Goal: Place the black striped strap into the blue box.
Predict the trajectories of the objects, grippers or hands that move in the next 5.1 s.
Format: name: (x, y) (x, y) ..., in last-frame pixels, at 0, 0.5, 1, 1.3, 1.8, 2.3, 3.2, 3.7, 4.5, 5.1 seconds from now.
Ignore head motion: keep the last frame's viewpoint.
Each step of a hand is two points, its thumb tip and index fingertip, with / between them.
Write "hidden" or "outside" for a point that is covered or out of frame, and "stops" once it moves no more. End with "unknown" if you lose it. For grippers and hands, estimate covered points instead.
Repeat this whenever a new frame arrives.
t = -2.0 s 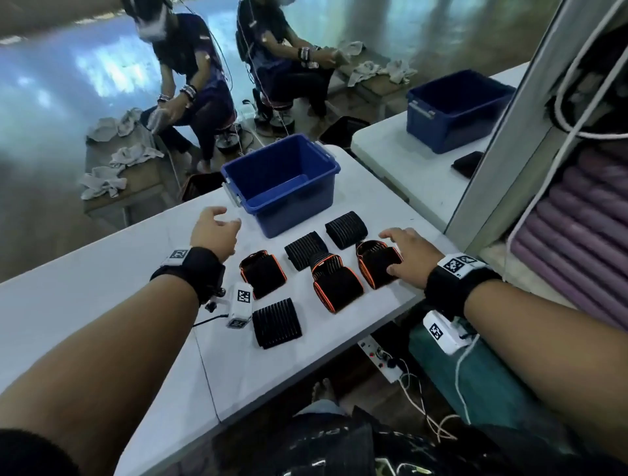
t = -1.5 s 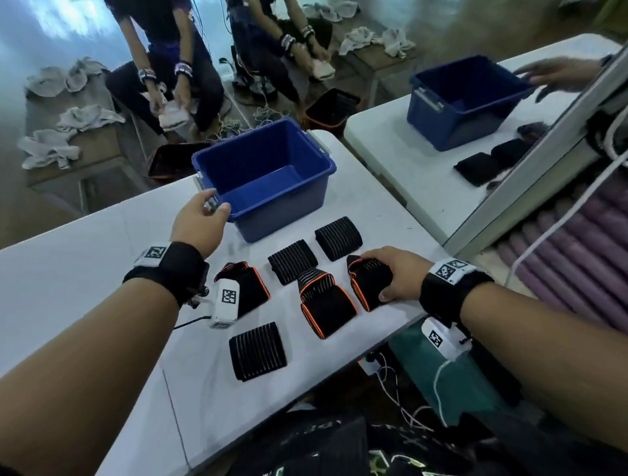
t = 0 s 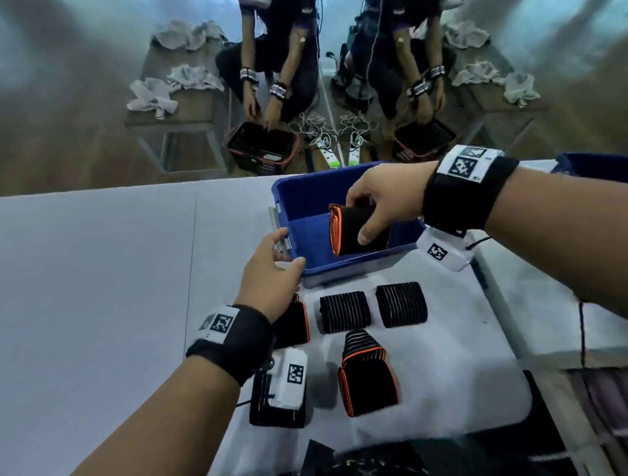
blue plastic box: (339, 221) (340, 219) (339, 218) (344, 223) (349, 224) (352, 226) (355, 225) (344, 216) (341, 233) (338, 224)
black strap with orange trim: (358, 229) (319, 251) stops
black strap with orange trim: (367, 378) (367, 378) (367, 378) (367, 378) (366, 379) (362, 379) (345, 365) (354, 251) (314, 227) (313, 228)
right hand: (358, 242)/(354, 221) (322, 263)/(317, 248) (323, 262)/(318, 252) (319, 250)/(313, 226) (367, 371)/(349, 344) (376, 426)/(360, 360) (353, 379)/(351, 356) (360, 274)/(348, 242) (311, 219)/(308, 207) (299, 227)/(317, 209)

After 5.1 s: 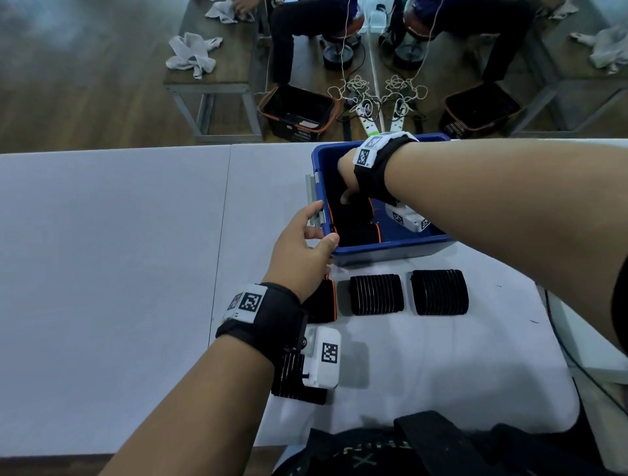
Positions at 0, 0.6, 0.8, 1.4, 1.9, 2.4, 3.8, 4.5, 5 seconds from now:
blue plastic box: (381, 203) (380, 204) (379, 201) (398, 202) (403, 198) (403, 200) (391, 195) (390, 198) (387, 200)
black striped strap: (296, 381) (296, 381) (296, 381) (296, 381) (296, 381) (301, 384) (423, 250) (392, 205) (389, 212)
left hand: (331, 233)/(320, 200) (331, 233)/(322, 199) (331, 233)/(321, 199) (334, 219)/(326, 195) (333, 208)/(326, 180) (331, 207)/(324, 178) (328, 215)/(325, 184) (323, 221)/(314, 193) (328, 220)/(316, 194)
right hand: (335, 202)/(356, 184) (360, 197)/(363, 193) (350, 204)/(359, 191) (359, 164)/(386, 166) (346, 360)/(339, 339) (313, 397)/(300, 361) (435, 261)/(428, 219) (416, 199)/(398, 196) (408, 218)/(402, 207)

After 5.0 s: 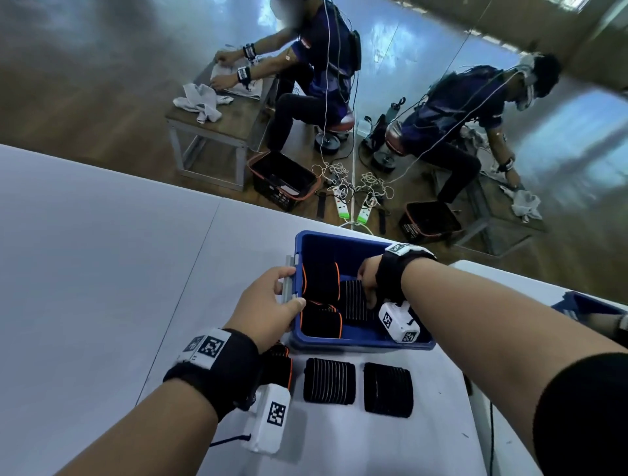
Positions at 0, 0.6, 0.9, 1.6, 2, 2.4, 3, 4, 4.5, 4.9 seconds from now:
black striped strap: (356, 299) (361, 306) (361, 309) (363, 330) stops
black striped strap: (389, 390) (389, 390) (389, 390) (389, 390) (389, 390) (389, 390) (379, 413) (401, 431) (383, 296) (374, 301)
right hand: (372, 309)/(367, 298) (358, 298)/(359, 291) (359, 298)/(358, 289) (364, 305)/(358, 310) (385, 309)/(380, 290) (429, 426)/(422, 415) (384, 420)/(391, 394) (408, 431)/(402, 417) (381, 300)/(391, 292) (387, 294)/(392, 287)

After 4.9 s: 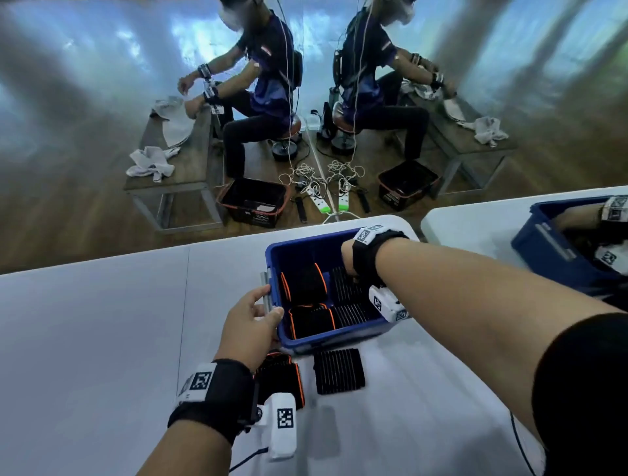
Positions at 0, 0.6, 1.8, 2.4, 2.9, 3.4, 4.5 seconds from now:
black striped strap: (339, 371) (339, 371) (334, 371) (342, 408) (342, 418) (356, 391) (347, 303)
right hand: (359, 272)/(360, 264) (336, 283)/(348, 267) (346, 386)/(332, 350) (350, 414)/(342, 395) (354, 432)/(345, 412) (357, 406)/(348, 359) (360, 298)/(349, 292)

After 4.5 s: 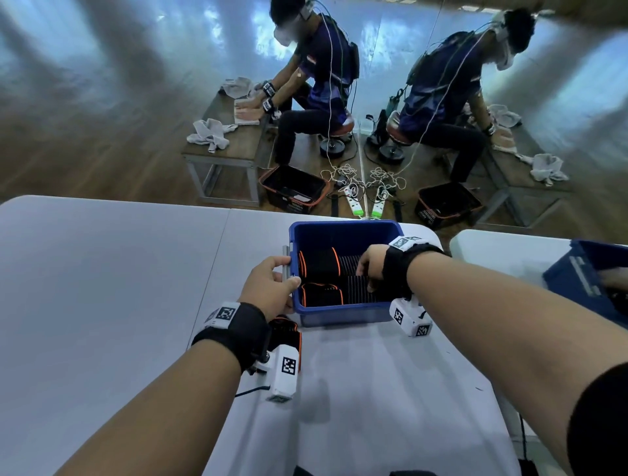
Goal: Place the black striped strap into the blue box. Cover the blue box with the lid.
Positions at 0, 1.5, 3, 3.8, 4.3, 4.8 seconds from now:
blue plastic box: (351, 273) (357, 284) (361, 285) (347, 292) (334, 302) (362, 283)
black strap with orange trim: (286, 335) (277, 348) (314, 287) (291, 304) (291, 304) hidden
black striped strap: (360, 290) (376, 316) (376, 316) (376, 316) (376, 316) hidden
left hand: (296, 278)/(292, 260) (281, 354)/(280, 319) (338, 296)/(335, 271) (294, 273)/(273, 254) (276, 289)/(274, 264) unknown
right hand: (373, 290)/(364, 282) (422, 306)/(422, 280) (420, 307)/(422, 281) (410, 299)/(410, 275) (399, 303)/(399, 282) unknown

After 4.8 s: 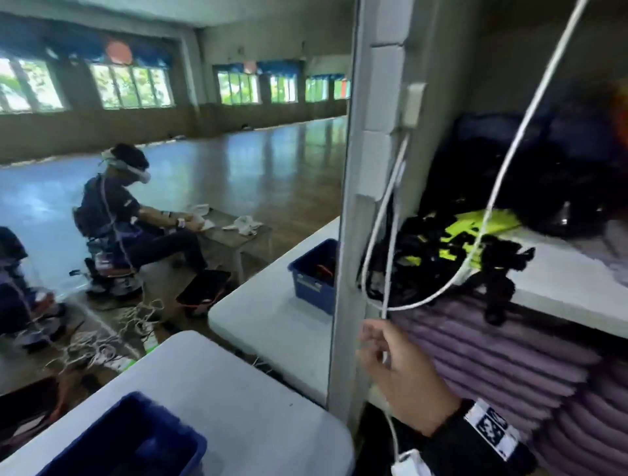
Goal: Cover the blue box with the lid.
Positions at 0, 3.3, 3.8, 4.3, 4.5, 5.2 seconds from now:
blue plastic box: (128, 444) hidden outside outside stops

